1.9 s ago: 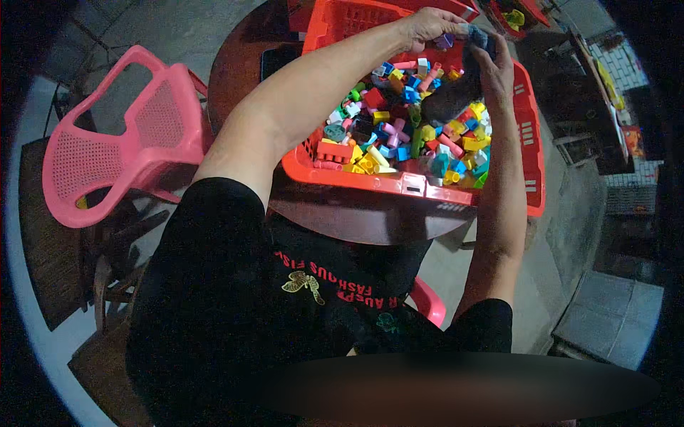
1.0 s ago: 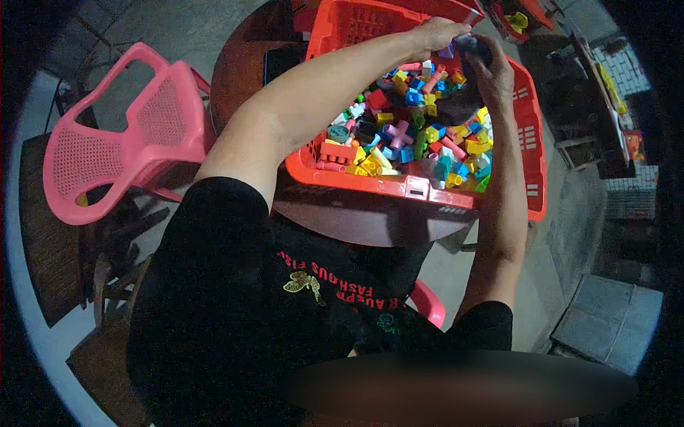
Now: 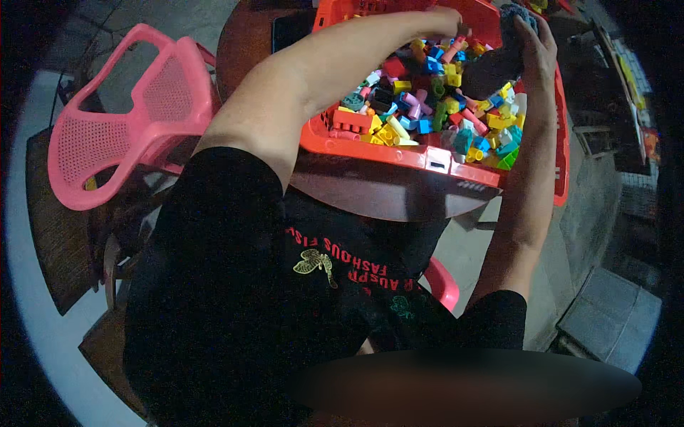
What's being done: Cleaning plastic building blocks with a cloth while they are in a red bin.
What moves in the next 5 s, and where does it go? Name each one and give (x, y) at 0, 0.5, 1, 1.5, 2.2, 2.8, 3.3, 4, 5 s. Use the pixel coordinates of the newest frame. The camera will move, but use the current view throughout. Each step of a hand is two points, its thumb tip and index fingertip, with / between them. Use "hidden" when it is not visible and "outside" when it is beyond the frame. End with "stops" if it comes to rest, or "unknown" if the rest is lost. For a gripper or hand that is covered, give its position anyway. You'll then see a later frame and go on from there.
dark gray cloth: (500, 56) (500, 62) (492, 54) (492, 60) (487, 59) (497, 59) (497, 72) (493, 67) (493, 81)
purple block: hidden hidden (467, 28) (467, 23) (467, 14) (475, 19) (467, 41) hidden hidden
small pale blue block: hidden hidden hidden (494, 6) outside hidden hidden hidden hidden
salmon pink block: (453, 50) (471, 49) (490, 32) (515, 11) (490, 7) (503, 12) (489, 42) hidden hidden
left hand: (451, 23)/(442, 23) (466, 48)/(454, 41) (492, 14)/(493, 20) (505, 24)/(503, 7) (505, 2)/outside outside/(510, 6) (503, 37)/(500, 40) unknown
right hand: outside (514, 21)/(516, 14) (507, 17)/(510, 8) (526, 19)/(521, 13) (486, 18)/(487, 13) (512, 23)/(519, 14) (507, 41)/(514, 29) (492, 36)/(501, 29) (503, 27)/(509, 24)

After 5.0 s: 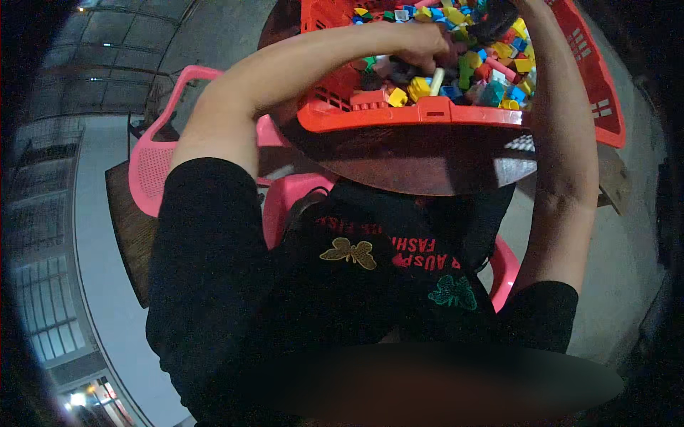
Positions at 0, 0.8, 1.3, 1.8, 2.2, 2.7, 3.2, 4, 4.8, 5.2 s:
dark gray cloth: (494, 19) (480, 2) (484, 5) (485, 1) (474, 4) (492, 0) outside outside (474, 1) (474, 4)
left hand: (427, 69)/(452, 57) outside outside outside outside outside outside outside outside outside

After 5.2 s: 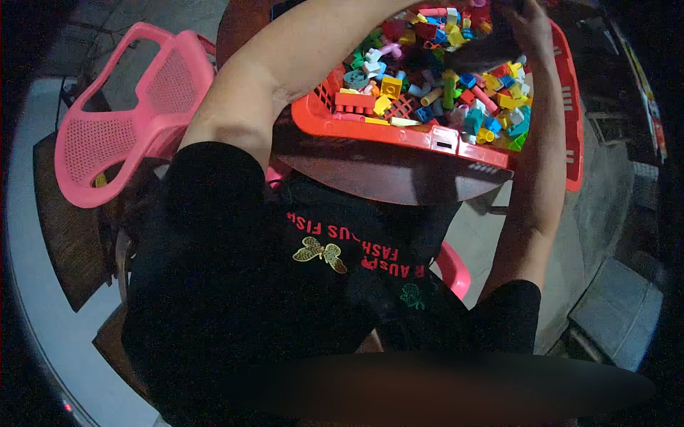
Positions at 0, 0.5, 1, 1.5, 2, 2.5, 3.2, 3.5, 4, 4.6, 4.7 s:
dark gray cloth: (492, 43) (505, 56) (498, 39) (493, 39) (496, 33) (493, 36) (493, 39) (500, 38) (496, 36) (495, 33) (492, 25)
pink cross-shaped pipe block: hidden hidden (470, 11) (467, 2) (483, 1) (467, 13) hidden hidden hidden (476, 16) (468, 11)
bright green pipe block: hidden hidden (495, 8) outside outside outside outside outside (503, 3) outside outside
left hand: outside (455, 59)/(460, 50) outside outside outside outside (478, 0)/outside outside (513, 13)/outside (498, 4)/(505, 3) outside
right hand: outside (518, 9)/(522, 2) (508, 6)/outside outside (531, 4)/outside (506, 4)/outside (500, 9)/outside (507, 14)/(512, 0) (523, 0)/outside (508, 4)/outside outside

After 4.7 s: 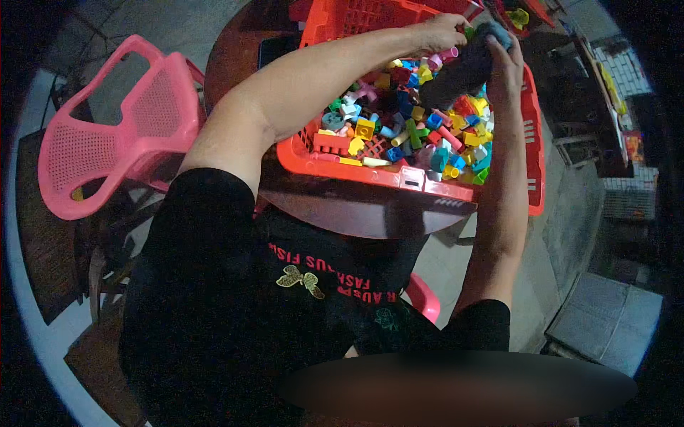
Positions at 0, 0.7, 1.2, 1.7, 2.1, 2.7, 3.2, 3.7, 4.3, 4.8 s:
dark gray cloth: (464, 70) (466, 79) (461, 78) (455, 75) (455, 78) (466, 86) (462, 86) (471, 82) (473, 100) (450, 91)
pink cross-shaped pipe block: (442, 57) (444, 64) (445, 61) (444, 27) (444, 29) (446, 32) (460, 58) (455, 53) (451, 43) (448, 36)
bright green pipe block: (469, 32) (473, 29) (477, 27) outside (458, 18) (446, 10) (471, 33) (470, 29) (495, 49) (451, 17)
left hand: (469, 41)/(474, 34) (470, 47)/(473, 53) (476, 41)/(473, 45) outside/(458, 8) (463, 19)/(460, 23) (458, 16)/(455, 19) (472, 41)/(477, 38) (472, 38)/(474, 44) (475, 64)/(501, 64) (460, 23)/(458, 19)
right hand: (488, 41)/(492, 30) (479, 48)/(485, 37) (488, 47)/(494, 34) (481, 45)/(491, 32) (473, 43)/(479, 31) (470, 49)/(476, 34) (493, 44)/(492, 38) (485, 51)/(492, 34) (470, 65)/(473, 53) (452, 57)/(457, 45)

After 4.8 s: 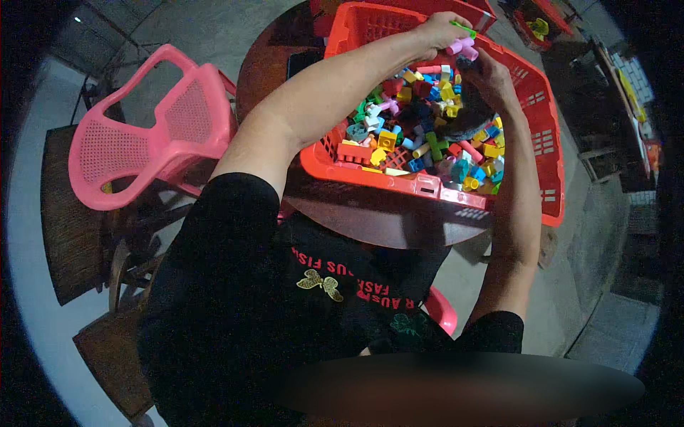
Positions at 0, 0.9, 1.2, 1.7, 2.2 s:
dark gray cloth: (468, 102) (473, 106) (476, 99) (478, 115) (466, 99)
left hand: (473, 33)/(472, 30) outside (443, 58)/(449, 52) (419, 85)/(428, 77) (447, 57)/(456, 51)
right hand: (467, 67)/(472, 55) (470, 74)/(473, 59) (480, 75)/(484, 57) (479, 81)/(483, 62) (472, 67)/(471, 55)

